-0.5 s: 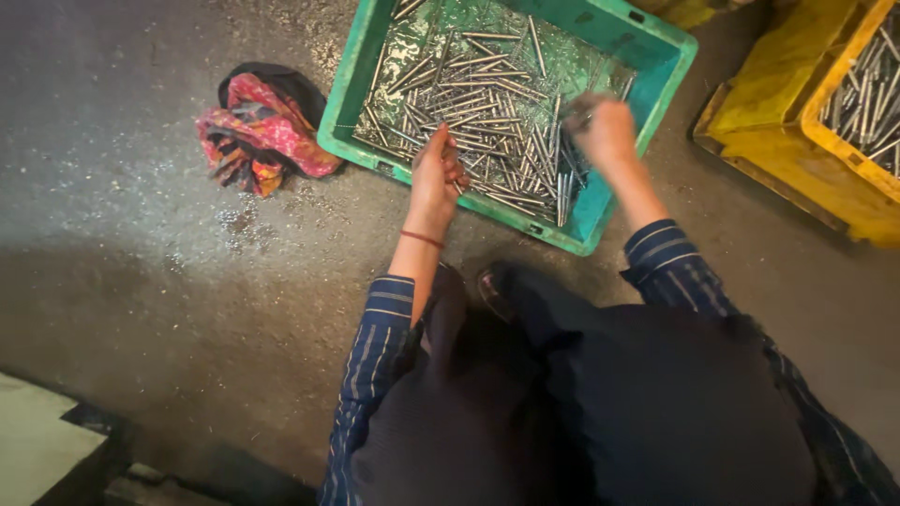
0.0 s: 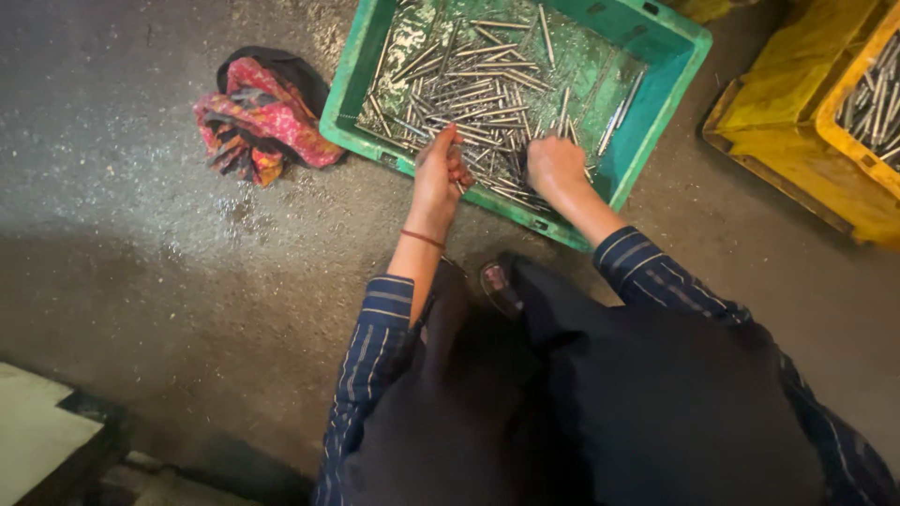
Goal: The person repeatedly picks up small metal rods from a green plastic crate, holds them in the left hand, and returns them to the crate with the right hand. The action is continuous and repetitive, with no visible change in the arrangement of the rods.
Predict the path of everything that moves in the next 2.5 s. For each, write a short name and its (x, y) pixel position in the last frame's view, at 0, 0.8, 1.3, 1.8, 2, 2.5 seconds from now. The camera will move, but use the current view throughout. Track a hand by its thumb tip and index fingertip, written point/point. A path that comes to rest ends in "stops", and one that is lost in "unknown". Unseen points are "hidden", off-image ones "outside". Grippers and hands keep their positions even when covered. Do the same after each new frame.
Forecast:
bunch of metal rods: (458, 174) (464, 176) (486, 170) (456, 169) stops
small metal rod: hidden (588, 133) (501, 128) hidden hidden hidden
few small metal rods: hidden hidden hidden hidden (507, 139) (597, 85)
left hand: (449, 127)/(456, 143) (457, 133)/(463, 148) (470, 134)/(491, 142) (434, 127)/(447, 142) stops
right hand: (538, 165)/(543, 161) (575, 138)/(576, 129) (514, 139)/(511, 124) (511, 151)/(514, 128) (514, 151)/(514, 133) (588, 91)/(580, 98)

